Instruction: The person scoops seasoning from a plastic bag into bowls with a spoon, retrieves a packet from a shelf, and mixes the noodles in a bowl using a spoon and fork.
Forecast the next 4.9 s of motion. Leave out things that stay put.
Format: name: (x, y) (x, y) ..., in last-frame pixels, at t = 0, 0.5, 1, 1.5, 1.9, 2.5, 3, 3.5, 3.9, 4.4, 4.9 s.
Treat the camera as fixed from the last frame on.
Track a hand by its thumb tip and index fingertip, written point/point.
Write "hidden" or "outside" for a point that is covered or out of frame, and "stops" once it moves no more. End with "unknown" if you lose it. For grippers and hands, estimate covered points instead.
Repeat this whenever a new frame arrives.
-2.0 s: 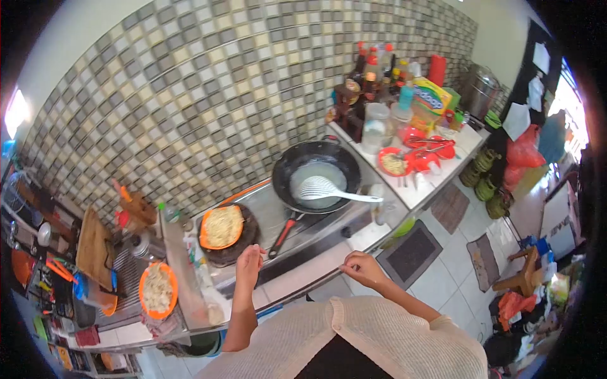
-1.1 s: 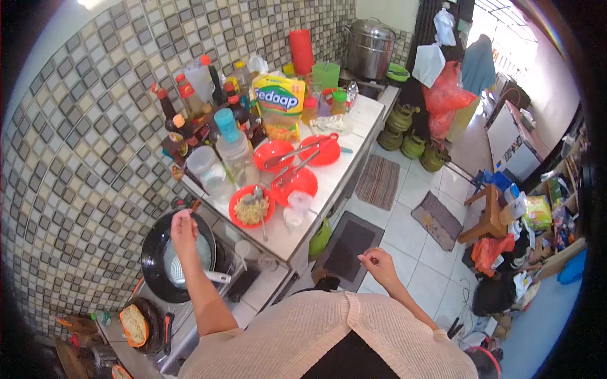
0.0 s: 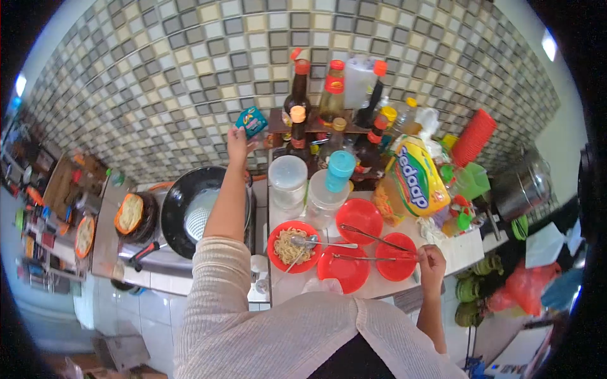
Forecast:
teal seasoning packet: (251, 121) (247, 160) (244, 138) (253, 126) (251, 136) (243, 155) (257, 209) (270, 220) (271, 221) (248, 159) (261, 120)
metal spoon: (324, 244) (324, 244) (324, 244) (324, 244) (324, 244) (316, 243) (312, 230) (308, 229) (306, 229) (317, 235) (326, 244)
left hand: (242, 128)/(240, 129) (242, 163)/(243, 165) (248, 149)/(246, 145) (254, 131)/(256, 130) (247, 139)/(248, 142) (239, 152)/(240, 152) (258, 204)/(258, 209) (279, 219)/(274, 221) (277, 220)/(268, 224) (245, 161)/(244, 156) (264, 129)/(256, 128)
right hand: (420, 251)/(420, 257) (378, 232)/(382, 234) (380, 231)/(383, 232) (382, 244)/(385, 245) (372, 243)/(376, 243) (334, 245)/(336, 240) (328, 235)/(326, 231) (324, 234)/(320, 230) (324, 233)/(319, 229) (338, 239)/(333, 236) (342, 248)/(336, 245)

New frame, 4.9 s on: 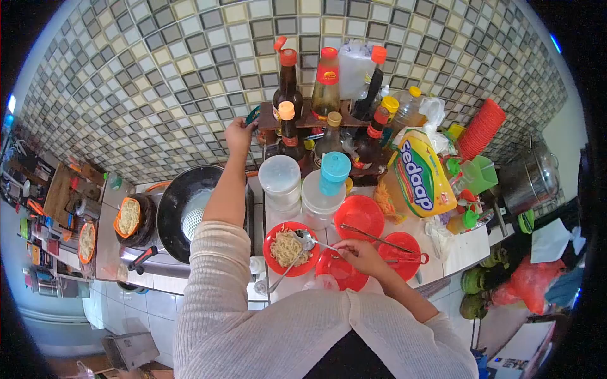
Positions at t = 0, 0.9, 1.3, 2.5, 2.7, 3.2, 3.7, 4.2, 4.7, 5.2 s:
metal spoon: (324, 245) (324, 246) (325, 247) (323, 248) (325, 253) (329, 255) (323, 250) (315, 255) (314, 260) (294, 279)
metal spoon: (291, 265) (291, 265) (291, 265) (289, 278) (292, 267) (289, 267) (262, 270) (266, 245) (282, 244) (270, 238)
left hand: (255, 125)/(247, 125) (265, 121)/(264, 118) (257, 125)/(257, 123) (287, 285)/(273, 279) (287, 285)/(275, 277) (275, 279)/(268, 279) (249, 267)/(245, 262) (264, 239)/(266, 236) (278, 228)/(283, 225) (268, 231)/(271, 226)
right hand: (340, 252)/(334, 248) (341, 254)/(336, 249) (343, 256)/(338, 251) (341, 235)/(331, 224) (334, 243)/(323, 241) (352, 243)/(345, 246) (341, 243)/(336, 244) (332, 244)/(326, 246) (338, 250)/(331, 253) (307, 288)/(307, 282)

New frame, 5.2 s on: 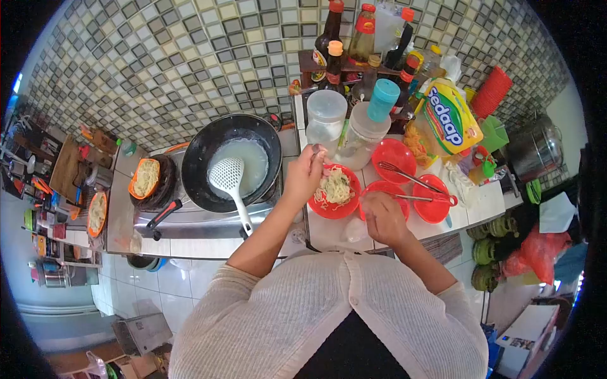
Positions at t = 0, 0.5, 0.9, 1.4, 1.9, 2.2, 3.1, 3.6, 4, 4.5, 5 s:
metal spoon: (357, 196) (356, 190) (370, 182) (363, 187) (364, 184) (355, 192) (358, 184) (369, 183) (355, 187) (360, 185) (370, 186)
metal spoon: (322, 165) (322, 180) (313, 179) (317, 169) (307, 177) (311, 177) (313, 179) (321, 173) (326, 187) (325, 180) (312, 176)
left hand: (323, 154)/(324, 151) (317, 165)/(315, 156) (309, 163)/(305, 156) (313, 157)/(313, 153) (298, 158)/(296, 150) (312, 163)/(311, 156) (311, 165)/(311, 158) (316, 161)/(317, 158) (322, 171)/(322, 166) (320, 175)/(321, 170) (311, 167)/(312, 163)
right hand: (366, 208)/(365, 203) (369, 183)/(364, 187) (384, 180)/(382, 182) (375, 191)/(375, 192) (377, 194)/(377, 191) (373, 188)/(369, 192) (372, 182)/(371, 185) (400, 177)/(390, 184) (370, 185)/(366, 186) (381, 178)/(374, 183) (389, 182)/(387, 184)

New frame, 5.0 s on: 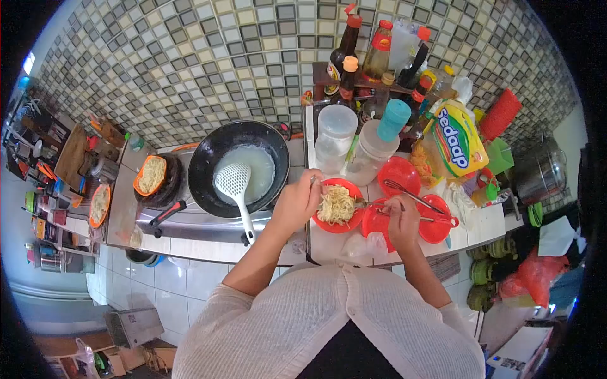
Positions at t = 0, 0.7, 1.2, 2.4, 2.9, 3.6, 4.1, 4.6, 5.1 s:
metal spoon: (374, 205) (380, 196) (363, 209) (368, 207) (372, 206) (357, 200) (373, 197) (372, 190) (365, 198)
metal spoon: (319, 190) (317, 183) (325, 185) (319, 188) (324, 189) (313, 180) (310, 190) (323, 179) (330, 195)
left hand: (318, 182)/(319, 179) (316, 175)/(318, 171) (325, 180)/(324, 172) (319, 182)/(319, 180) (317, 175)/(317, 172) (308, 169)/(309, 166) (306, 174)/(306, 171) (319, 167)/(319, 163) (326, 179)/(326, 176)
right hand: (393, 202)/(391, 203) (414, 191)/(403, 193) (366, 212)/(364, 208) (380, 199)/(378, 203) (399, 194)/(391, 199) (372, 194)/(373, 195) (390, 187)/(388, 190) (398, 182)/(389, 186) (383, 197)/(383, 200)

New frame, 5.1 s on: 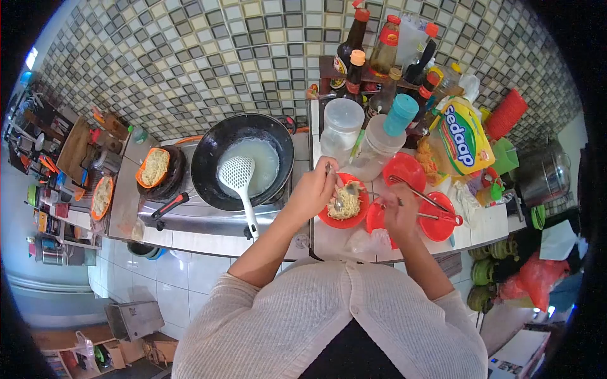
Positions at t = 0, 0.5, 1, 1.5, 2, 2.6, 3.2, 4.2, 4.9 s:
metal spoon: (371, 193) (366, 197) (378, 194) (368, 198) (384, 189) (360, 200) (374, 196) (375, 199) (363, 199)
metal spoon: (335, 189) (326, 180) (320, 177) (333, 179) (326, 176) (337, 183) (326, 181) (328, 192) (331, 190)
left hand: (332, 173)/(332, 170) (324, 169)/(323, 165) (314, 162)/(314, 158) (331, 173)/(328, 165) (318, 161)/(318, 158) (336, 169)/(335, 164) (322, 167)/(323, 164) (327, 174)/(326, 168) (323, 170)/(327, 174)
right hand: (389, 193)/(388, 195) (377, 195)/(378, 196) (400, 187)/(392, 191) (368, 202)/(370, 202) (417, 179)/(408, 184) (368, 199)/(371, 199) (397, 181)/(390, 187) (391, 187)/(386, 191) (386, 189)/(380, 190)

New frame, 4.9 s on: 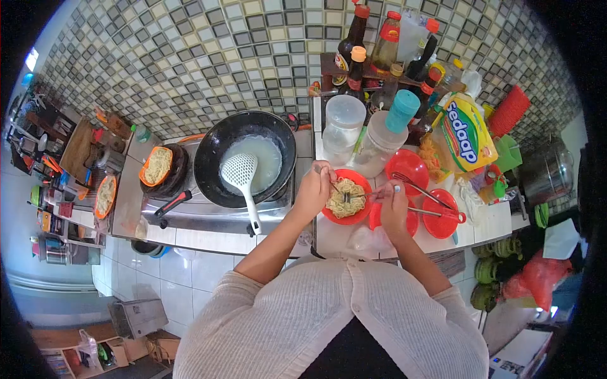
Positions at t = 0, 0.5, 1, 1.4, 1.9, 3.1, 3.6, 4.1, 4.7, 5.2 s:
metal spoon: (365, 195) (378, 192) (375, 185) (386, 184) (380, 183) (383, 187) (374, 200) (376, 191) (382, 190) (373, 197)
metal spoon: (333, 187) (322, 184) (314, 175) (313, 175) (325, 175) (330, 173) (319, 178) (330, 175) (328, 171) (332, 183)
left hand: (325, 167)/(329, 171) (322, 170)/(321, 168) (305, 156)/(312, 159) (301, 155)/(306, 157) (317, 156)/(323, 159) (321, 151)/(326, 153) (318, 161)/(321, 162) (328, 155)/(331, 159) (326, 162)/(327, 163) (333, 168)/(334, 168)
right hand: (388, 185)/(383, 186) (394, 182)/(390, 185) (415, 178)/(408, 179) (413, 175)/(408, 176) (416, 177)/(408, 178) (409, 180)/(399, 180) (382, 207)/(379, 202) (404, 181)/(398, 180) (404, 189)/(399, 187) (384, 192)/(383, 190)

